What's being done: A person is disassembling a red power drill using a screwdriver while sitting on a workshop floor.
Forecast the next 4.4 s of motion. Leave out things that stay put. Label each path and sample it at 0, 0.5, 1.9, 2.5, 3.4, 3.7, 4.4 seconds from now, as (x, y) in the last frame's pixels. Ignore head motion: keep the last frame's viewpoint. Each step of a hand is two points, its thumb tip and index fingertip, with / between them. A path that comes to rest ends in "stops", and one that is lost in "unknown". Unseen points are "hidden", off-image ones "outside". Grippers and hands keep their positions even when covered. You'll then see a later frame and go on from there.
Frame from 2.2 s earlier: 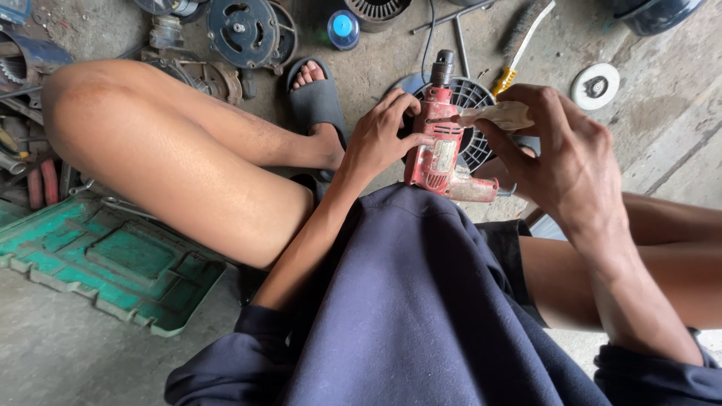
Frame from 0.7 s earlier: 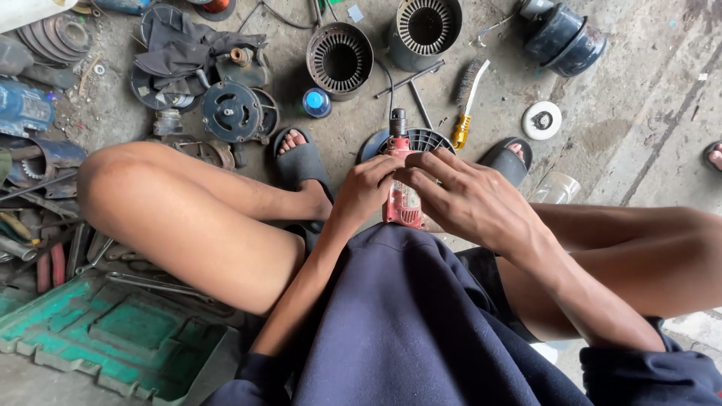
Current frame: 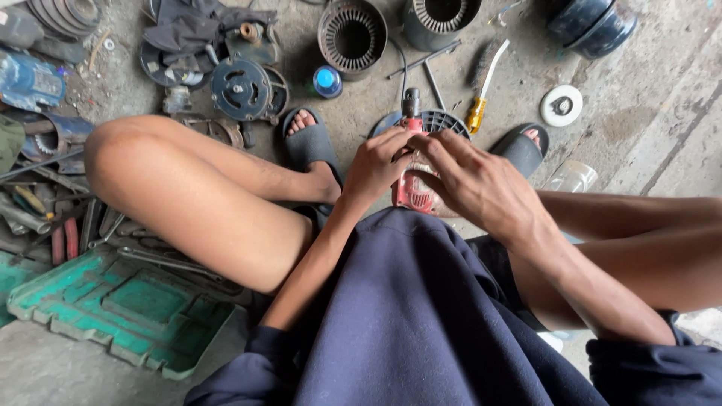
red power drill: (415, 180) (416, 175) (437, 150) (438, 151) (417, 163) stops
clear-handled screwdriver: (420, 161) (441, 148) (505, 157) (493, 155) (450, 172) (471, 166) (447, 162)
left hand: (416, 155)/(417, 135) (387, 153)/(394, 129) (428, 182)/(396, 118) (429, 183)/(397, 118) (432, 174)/(391, 124) stops
right hand: (427, 173)/(421, 143) (441, 156)/(448, 138) (511, 163)/(524, 150) (495, 171)/(503, 156) (471, 171)/(483, 189) (452, 154)/(475, 150) (478, 174)/(478, 198)

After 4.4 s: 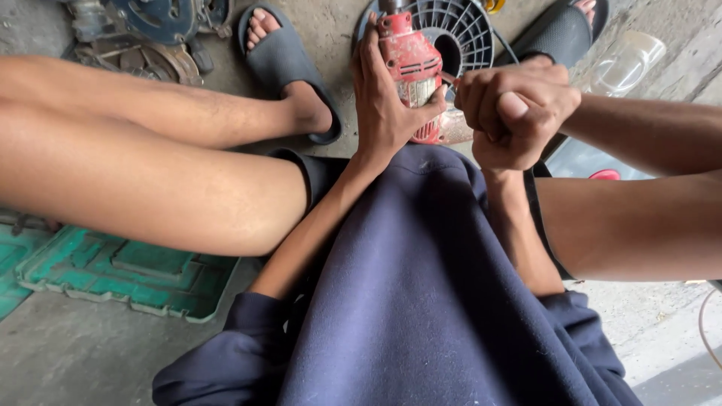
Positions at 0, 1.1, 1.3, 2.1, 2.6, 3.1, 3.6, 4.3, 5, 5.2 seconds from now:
red power drill: (414, 81) (416, 75) (419, 73) (416, 71) (419, 69) (413, 71) (414, 70) (436, 93) (452, 89) (442, 82)
clear-handled screwdriver: (453, 81) (481, 68) (495, 64) hidden hidden hidden hidden (494, 60) (528, 75) (538, 79)
left hand: (441, 89)/(375, 26) (442, 82)/(376, 21) (443, 82)/(377, 20) (442, 82)/(377, 14) (445, 85)/(379, 13) (442, 84)/(378, 15) (442, 82)/(376, 14) (458, 68)/(455, 59) (480, 69)/outside (438, 49)/(461, 18)
right hand: (502, 94)/(501, 131) (493, 77)/(500, 44) (488, 87)/(523, 25) (521, 80)/(495, 27) (482, 87)/(521, 32) (505, 84)/(493, 35) (512, 66)/(514, 33) (499, 68)/(517, 36) (515, 74)/(525, 30) (547, 75)/(563, 59)

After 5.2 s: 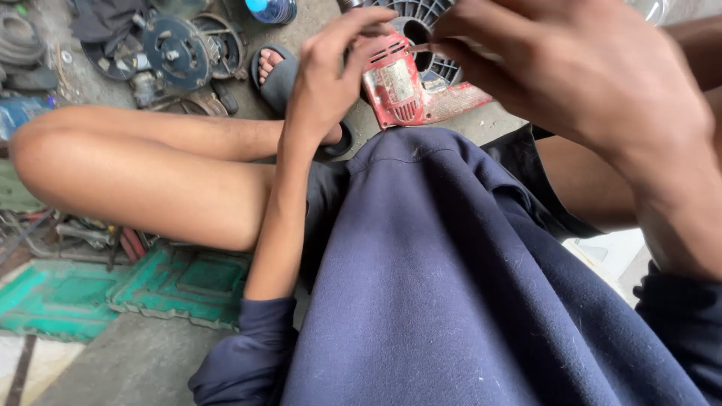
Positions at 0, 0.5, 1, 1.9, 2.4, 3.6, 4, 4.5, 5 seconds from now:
clear-handled screwdriver: (451, 47) (415, 124) (391, 156) (407, 165) (388, 162) (400, 160) (394, 149) (411, 150) (412, 144)
left hand: (381, 47)/(389, 16) (381, 135)/(381, 117) (385, 135)/(381, 121) (389, 113)/(390, 115) (388, 112)/(389, 114) (384, 110)/(384, 110) stops
right hand: (459, 42)/(464, 25) (428, 136)/(416, 114) (398, 147)/(391, 170) (414, 163)/(413, 182) (385, 168)/(397, 177) (373, 162)/(400, 133) (423, 163)/(411, 144) (416, 161)/(418, 136) (411, 156)/(422, 129)

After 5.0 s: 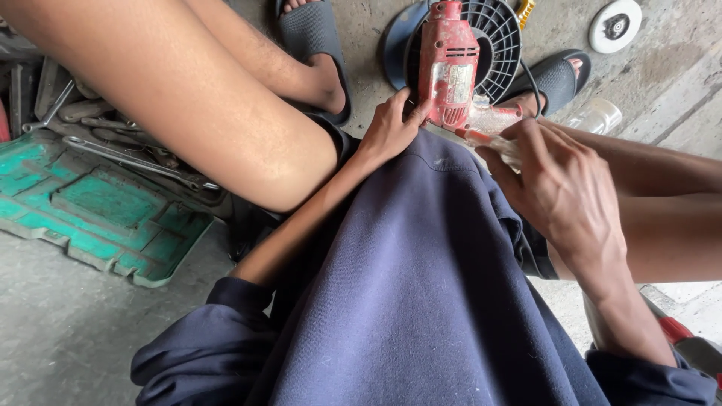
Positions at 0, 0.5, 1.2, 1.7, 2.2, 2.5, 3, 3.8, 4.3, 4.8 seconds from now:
clear-handled screwdriver: (492, 143) (462, 140) (464, 144) (472, 144) (488, 137) (478, 136) (482, 133) (528, 136) (547, 144) (535, 147)
right hand: (483, 154)/(512, 133) (490, 166)/(476, 141) (494, 163)/(473, 132) (468, 168)/(482, 117) (504, 160)/(468, 114) (497, 157)/(472, 114) (504, 158)/(462, 129) (547, 145)/(541, 126) (556, 147)/(558, 118) (536, 141)/(564, 134)

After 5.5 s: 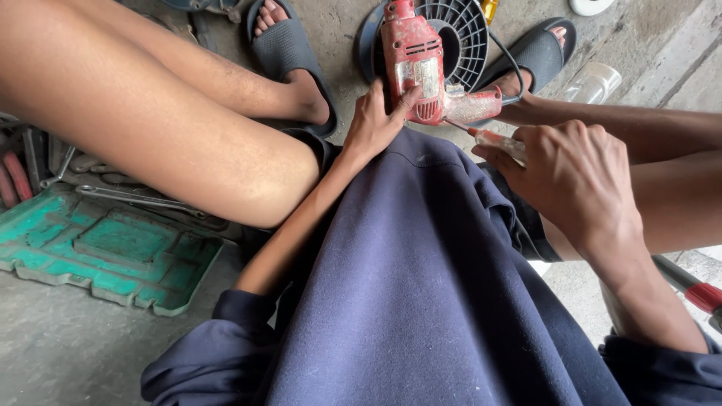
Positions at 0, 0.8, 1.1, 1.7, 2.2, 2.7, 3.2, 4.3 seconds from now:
red power drill: (415, 70) (422, 78) (419, 74) (423, 79) (422, 79) (428, 77) (432, 78) (427, 62)
clear-handled screwdriver: (496, 141) (489, 131) (478, 142) (492, 144) (509, 146) (496, 156) (488, 160) (502, 136)
left hand: (420, 94)/(398, 97) (421, 97)/(395, 110) (420, 98)/(393, 109) (427, 105)/(392, 97) (471, 140)/(494, 130) (489, 158)/(492, 135) (483, 159)/(498, 136) (505, 141)/(525, 115)
right hand: (483, 137)/(542, 167) (495, 119)/(533, 101) (521, 175)/(478, 135) (485, 157)/(509, 111) (500, 151)/(552, 119) (496, 182)/(523, 142) (511, 191)/(504, 153) (514, 162)/(536, 111)

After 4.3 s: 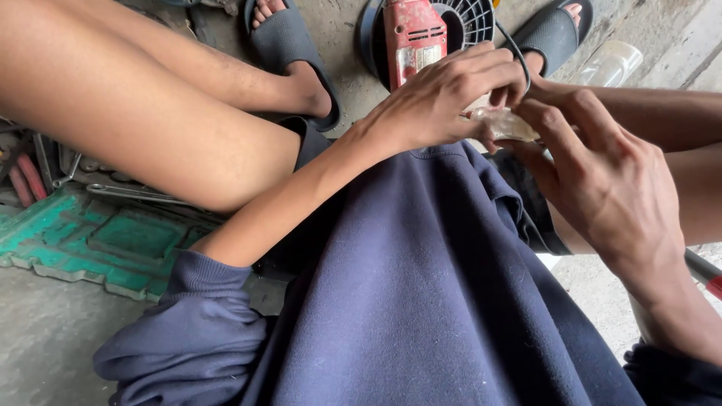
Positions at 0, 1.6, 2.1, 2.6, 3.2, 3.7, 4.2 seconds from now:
red power drill: (416, 53) (435, 54) (440, 25) (481, 31) (459, 31) stops
clear-handled screwdriver: (494, 124) hidden hidden (688, 30) (615, 20) (552, 40) (482, 129)
left hand: (501, 129)/(517, 102) (484, 72)/(398, 37) (437, 54)/outside (449, 60)/outside (433, 56)/outside (414, 55)/(408, 19) (403, 80)/(382, 75)

